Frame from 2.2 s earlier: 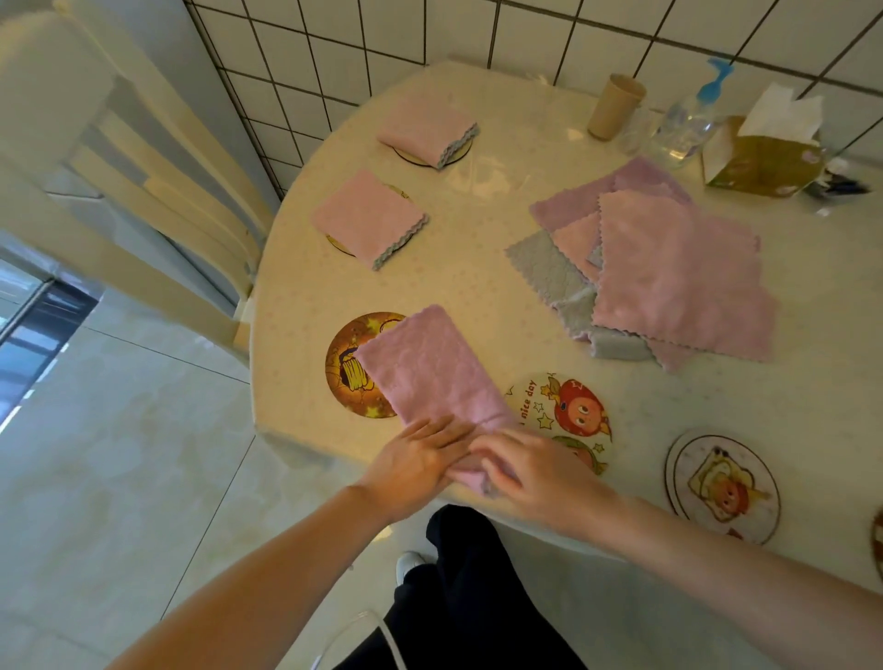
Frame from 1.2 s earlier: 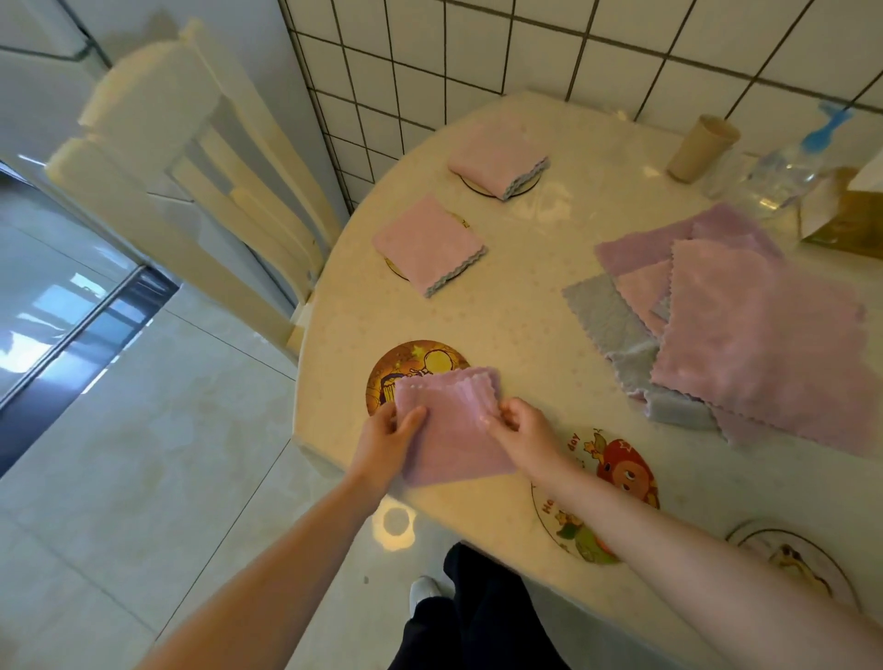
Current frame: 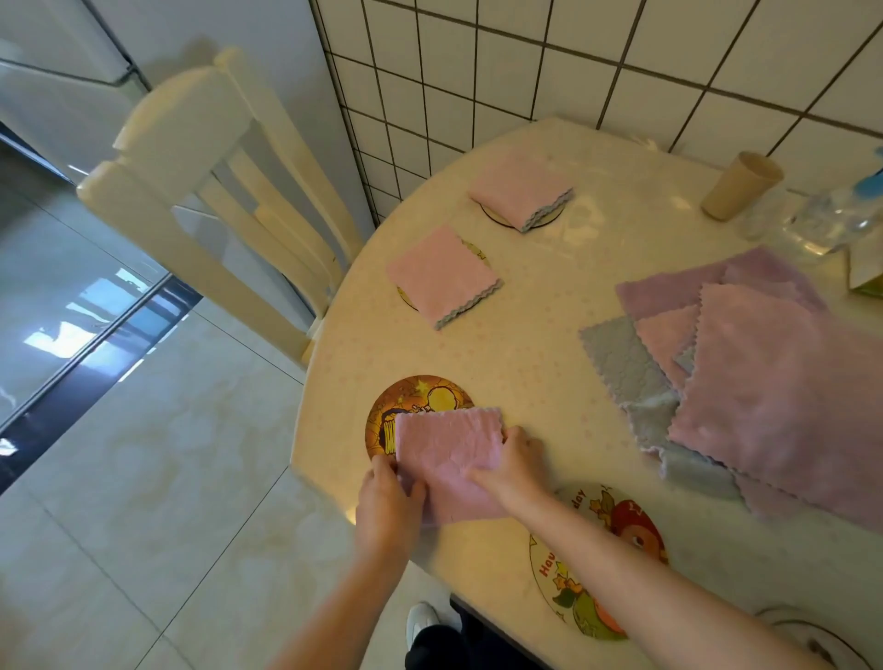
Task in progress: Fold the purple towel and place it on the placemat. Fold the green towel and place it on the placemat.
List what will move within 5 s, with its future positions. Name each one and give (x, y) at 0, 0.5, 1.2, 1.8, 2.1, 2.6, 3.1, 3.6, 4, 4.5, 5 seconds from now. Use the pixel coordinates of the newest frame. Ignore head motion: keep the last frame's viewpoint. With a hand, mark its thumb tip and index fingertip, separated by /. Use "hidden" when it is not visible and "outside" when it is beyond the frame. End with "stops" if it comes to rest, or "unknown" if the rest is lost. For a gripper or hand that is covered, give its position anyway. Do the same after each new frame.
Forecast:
purple towel: (450, 464) (438, 433) (424, 428) stops
green and pink towel: (786, 398) (786, 398) (786, 398) (786, 398) (804, 404) (789, 395) (808, 375) (745, 383) (645, 563) (635, 602) (615, 563)
left hand: (416, 478)/(400, 471) (404, 428)/(396, 444) (388, 443)/(395, 379) (535, 446)/(551, 417) (716, 485)/(724, 464) (729, 482)/(749, 456) (734, 371)/(735, 369) (660, 382)/(682, 365) (551, 651)/(538, 627) (499, 607)/(500, 607) (523, 478)/(517, 483)
right hand: (462, 472)/(506, 444) (463, 439)/(479, 428) (469, 422)/(486, 411) (666, 454)/(664, 439) (821, 522)/(828, 500) (852, 519)/(849, 501) outside/(871, 447) outside outside outside (757, 584)/(753, 586)

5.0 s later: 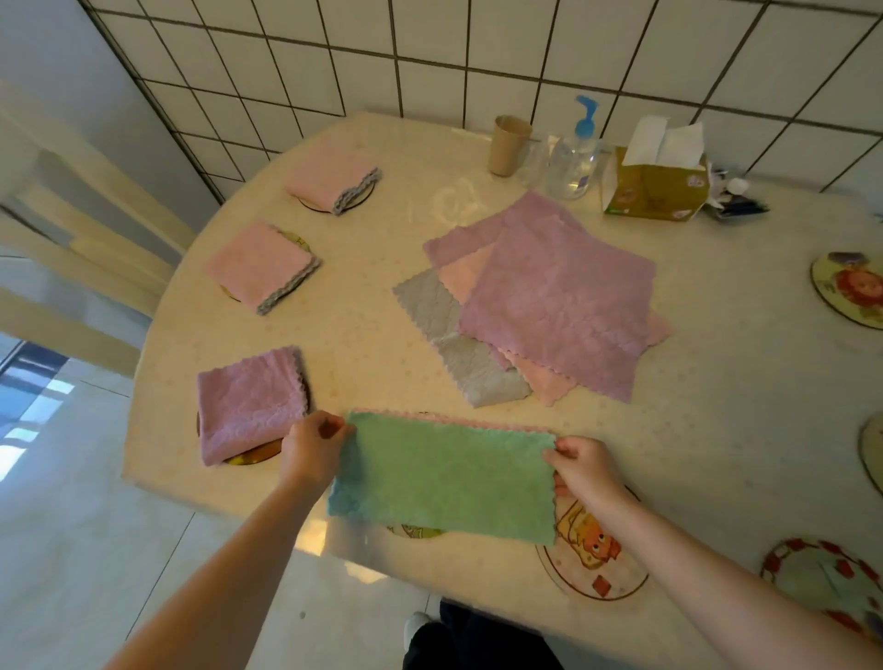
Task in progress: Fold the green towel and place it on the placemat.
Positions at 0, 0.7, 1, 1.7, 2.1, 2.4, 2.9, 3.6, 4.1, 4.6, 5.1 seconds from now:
green and pink towel: (446, 475) (445, 468) (449, 469) (445, 463) (428, 486) (416, 520) (407, 557) (394, 505) (388, 513) (391, 513) (416, 468)
left hand: (348, 423)/(344, 429) (345, 413)/(339, 418) (420, 490)/(426, 462) (347, 566)/(349, 519) (461, 595)/(463, 522) (450, 608)/(463, 555) (380, 631)/(413, 587) (353, 516)/(346, 534) (354, 548)/(343, 494) (352, 518)/(320, 502) (366, 477)/(354, 457)
right hand: (544, 454)/(539, 455) (539, 442)/(540, 453) (537, 462)/(533, 441) (559, 551)/(515, 514) (516, 587)/(498, 574) (485, 593)/(464, 576) (497, 572)/(444, 572) (436, 479)/(439, 487) (428, 490)/(412, 451) (419, 490)/(443, 459) (439, 439)/(449, 420)

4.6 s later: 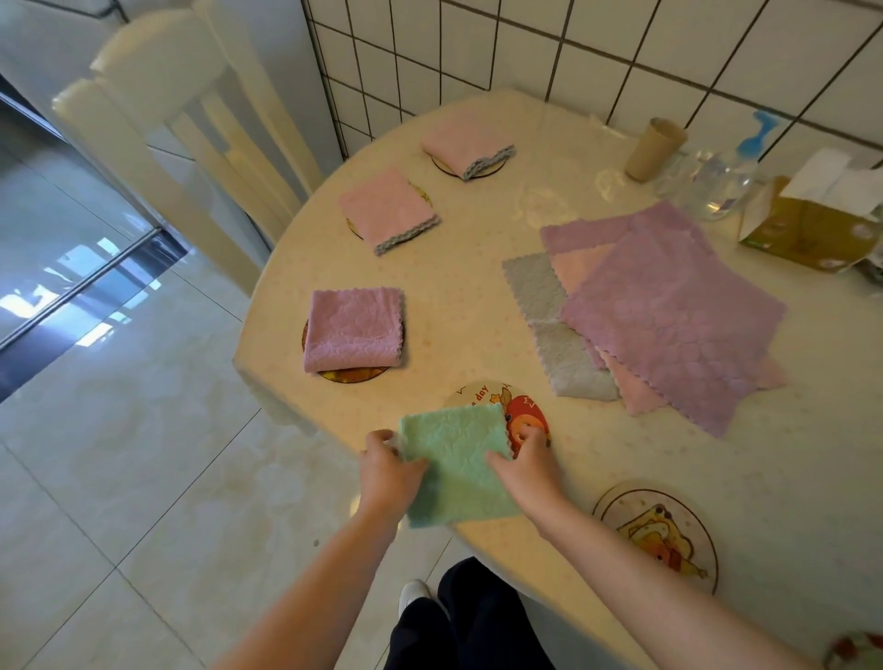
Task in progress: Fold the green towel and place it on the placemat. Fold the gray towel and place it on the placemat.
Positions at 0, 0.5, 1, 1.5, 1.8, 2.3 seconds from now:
green and pink towel: (458, 464) (494, 430) (508, 441) stops
gray and purple towel: (676, 322) (676, 322) (676, 322) (679, 313) (691, 286) (713, 272)
left hand: (422, 457)/(395, 433) (445, 424)/(437, 402) (470, 411)/(489, 374) (630, 378)/(654, 350) (649, 346)/(647, 326) (618, 267)/(650, 256)
right hand: (490, 452)/(517, 432) (523, 410)/(536, 396) (599, 395)/(599, 386) (692, 438)/(692, 411) (722, 336)/(735, 332) (812, 326)/(810, 312)

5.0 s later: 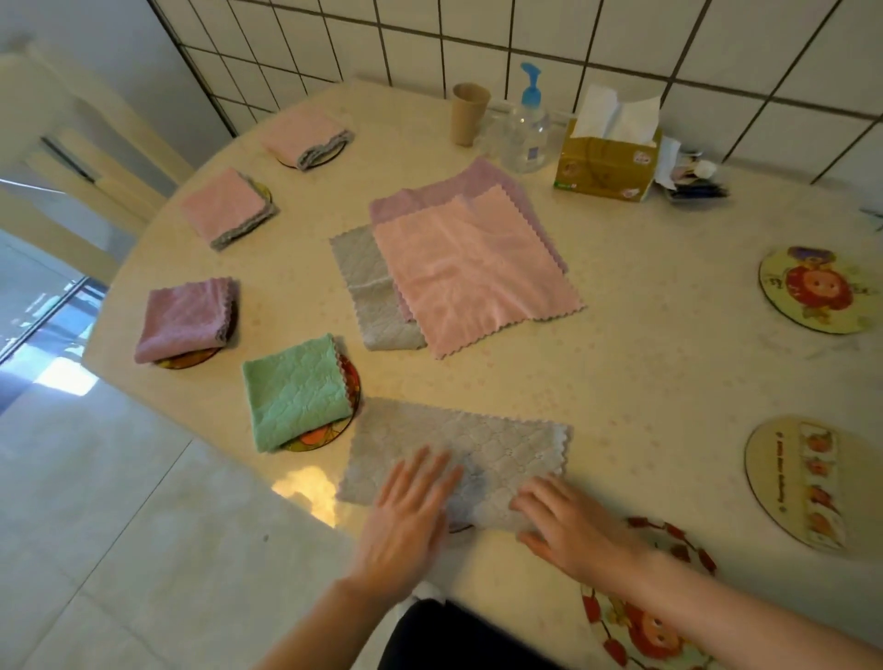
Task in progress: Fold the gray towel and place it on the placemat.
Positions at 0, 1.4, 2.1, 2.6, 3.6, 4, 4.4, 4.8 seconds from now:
gray and purple towel: (455, 461) (453, 497) (414, 489) (410, 483) (408, 488) (457, 472) stops
left hand: (451, 509)/(460, 463) (439, 560)/(484, 517) (376, 508)/(379, 547) (358, 494)/(355, 513) (397, 533)/(351, 462) (433, 517)/(423, 456) (439, 541)/(422, 485) (430, 430)/(430, 420)
right hand: (516, 538)/(514, 513) (560, 506)/(521, 460) (456, 475)/(468, 494) (448, 447)/(454, 439) (427, 480)/(443, 474) (473, 470)/(470, 457) (479, 461)/(498, 451) (527, 395)/(526, 400)

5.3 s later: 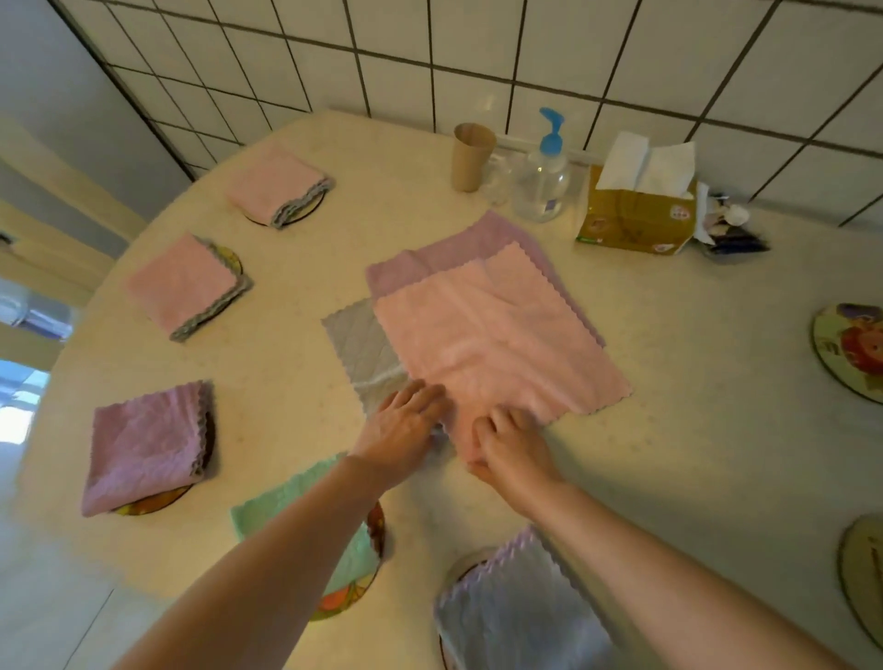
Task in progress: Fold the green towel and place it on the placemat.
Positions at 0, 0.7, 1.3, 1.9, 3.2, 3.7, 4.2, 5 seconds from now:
green and pink towel: (494, 345) (504, 315) (603, 413) (795, 544) (738, 601) (726, 591) (749, 605) (754, 613)
left hand: (432, 439)/(441, 415) (423, 338)/(435, 324) (492, 447)/(515, 419) (739, 584)/(749, 561) (635, 601)/(641, 618) (619, 580)/(619, 588) outside/(780, 661) outside
right hand: (478, 488)/(490, 454) (544, 364)/(550, 370) (753, 501)/(733, 479) outside (875, 556)/(866, 543) (842, 531)/(850, 537) outside outside

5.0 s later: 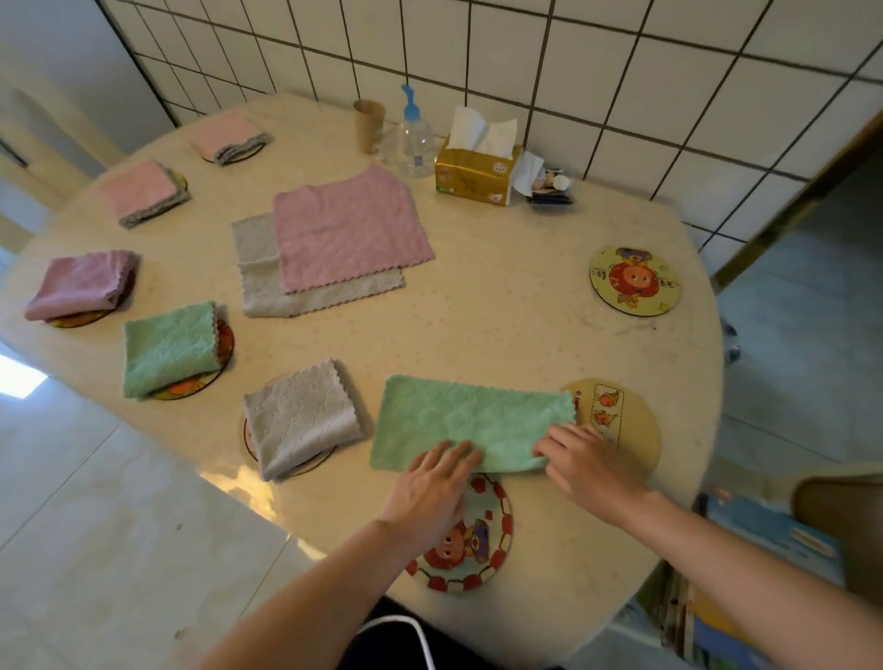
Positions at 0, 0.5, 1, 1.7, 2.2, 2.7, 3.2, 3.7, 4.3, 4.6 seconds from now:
green and pink towel: (472, 424) (486, 476) (470, 507) (463, 463) (462, 447) (462, 448) (465, 446) (457, 526) (463, 529) (463, 529)
left hand: (467, 492)/(482, 441) (471, 572)/(490, 536) (400, 586)/(436, 539) (442, 512)/(430, 524) (429, 445)/(423, 459) (418, 449)/(419, 418) (430, 425)/(402, 407) (403, 519)/(394, 492) (363, 463)/(364, 433) (309, 352)/(316, 339)
right hand: (552, 463)/(537, 460) (515, 557)/(494, 556) (557, 565)/(497, 531) (515, 530)/(492, 506) (505, 439)/(514, 460) (504, 435)/(514, 441) (489, 438)/(506, 439) (480, 503)/(484, 499) (491, 437)/(486, 430) (412, 349)/(409, 347)

